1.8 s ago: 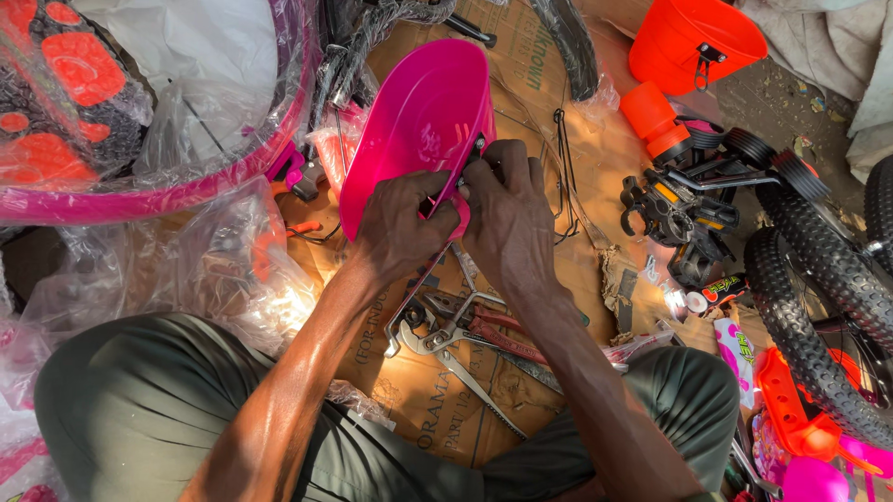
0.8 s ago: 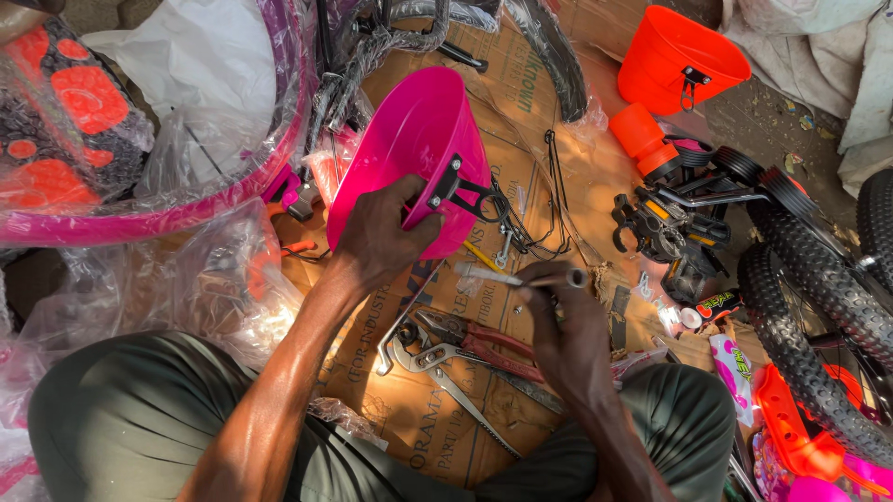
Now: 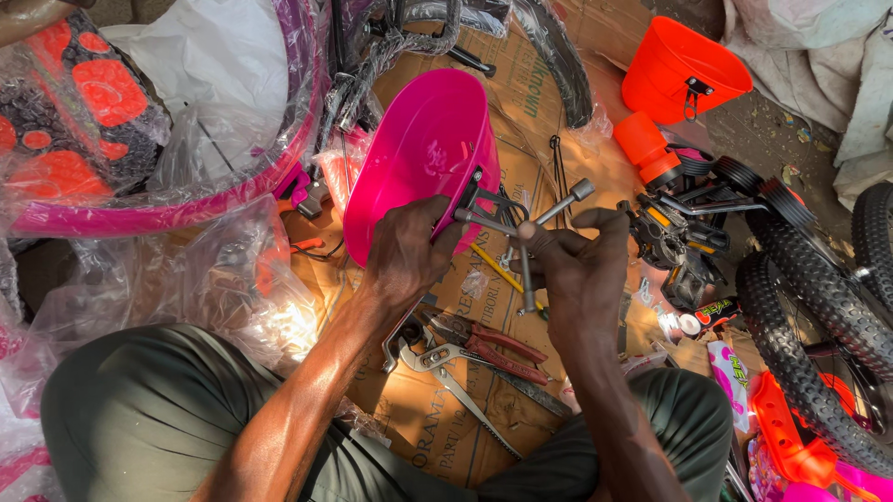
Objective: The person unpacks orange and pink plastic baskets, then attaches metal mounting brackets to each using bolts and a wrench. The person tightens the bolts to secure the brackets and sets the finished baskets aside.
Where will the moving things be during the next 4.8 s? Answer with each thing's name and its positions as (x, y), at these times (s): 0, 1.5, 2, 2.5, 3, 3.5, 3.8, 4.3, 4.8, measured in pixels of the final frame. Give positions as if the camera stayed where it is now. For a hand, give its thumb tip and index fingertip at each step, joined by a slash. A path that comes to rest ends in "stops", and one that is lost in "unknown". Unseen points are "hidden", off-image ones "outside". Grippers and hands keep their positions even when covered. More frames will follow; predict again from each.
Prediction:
pink plastic basket with black bracket: (423, 160) (422, 167) (430, 168) (429, 169) (424, 165) (414, 176) (415, 181) (418, 177) (423, 176)
metal Y-shaped socket wrench: (525, 231) (517, 254) (505, 252) (513, 276) (528, 229) (512, 223) (524, 248) (517, 229) (517, 239)
left hand: (458, 226)/(457, 216) (455, 238)/(455, 223) (449, 237)/(452, 229) (455, 236)/(451, 227) (444, 235)/(461, 169) (458, 219)/(451, 205) (462, 225)/(477, 184) (462, 211)/(470, 192) (460, 215)/(467, 193)
right hand: (527, 226)/(567, 218) (503, 254)/(500, 236) (471, 230)/(479, 272) (492, 248)/(492, 274) (501, 218)/(505, 197) (480, 216)/(489, 239) (490, 212)/(477, 244) (525, 281)/(519, 228) (526, 206)/(516, 236)

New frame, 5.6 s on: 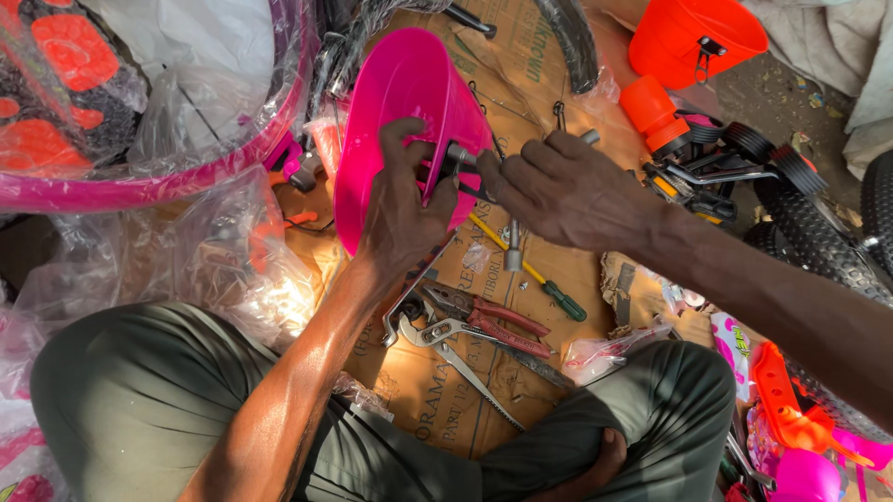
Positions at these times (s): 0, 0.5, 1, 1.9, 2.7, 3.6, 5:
pink plastic basket with black bracket: (412, 132) (409, 142) (415, 147) (492, 86) outside outside outside
metal Y-shaped socket wrench: (516, 188) (504, 205) (510, 204) (484, 272) (454, 227) stops
black wire mudguard stay: (561, 120) (561, 120) (561, 120) (561, 120) (561, 120) (561, 120) (609, 100)
left hand: (449, 177)/(427, 129) (449, 181)/(454, 172) (452, 196)/(459, 187) (446, 162)/(450, 142) (438, 179)/(390, 116) (420, 174)/(413, 148) (431, 172)/(426, 162)
right hand: (514, 190)/(492, 154) (485, 202)/(498, 185) (480, 198)/(476, 221) (482, 302)/(496, 250) (774, 109)/(774, 103) (750, 47)/(727, 68) (547, 184)/(544, 178)

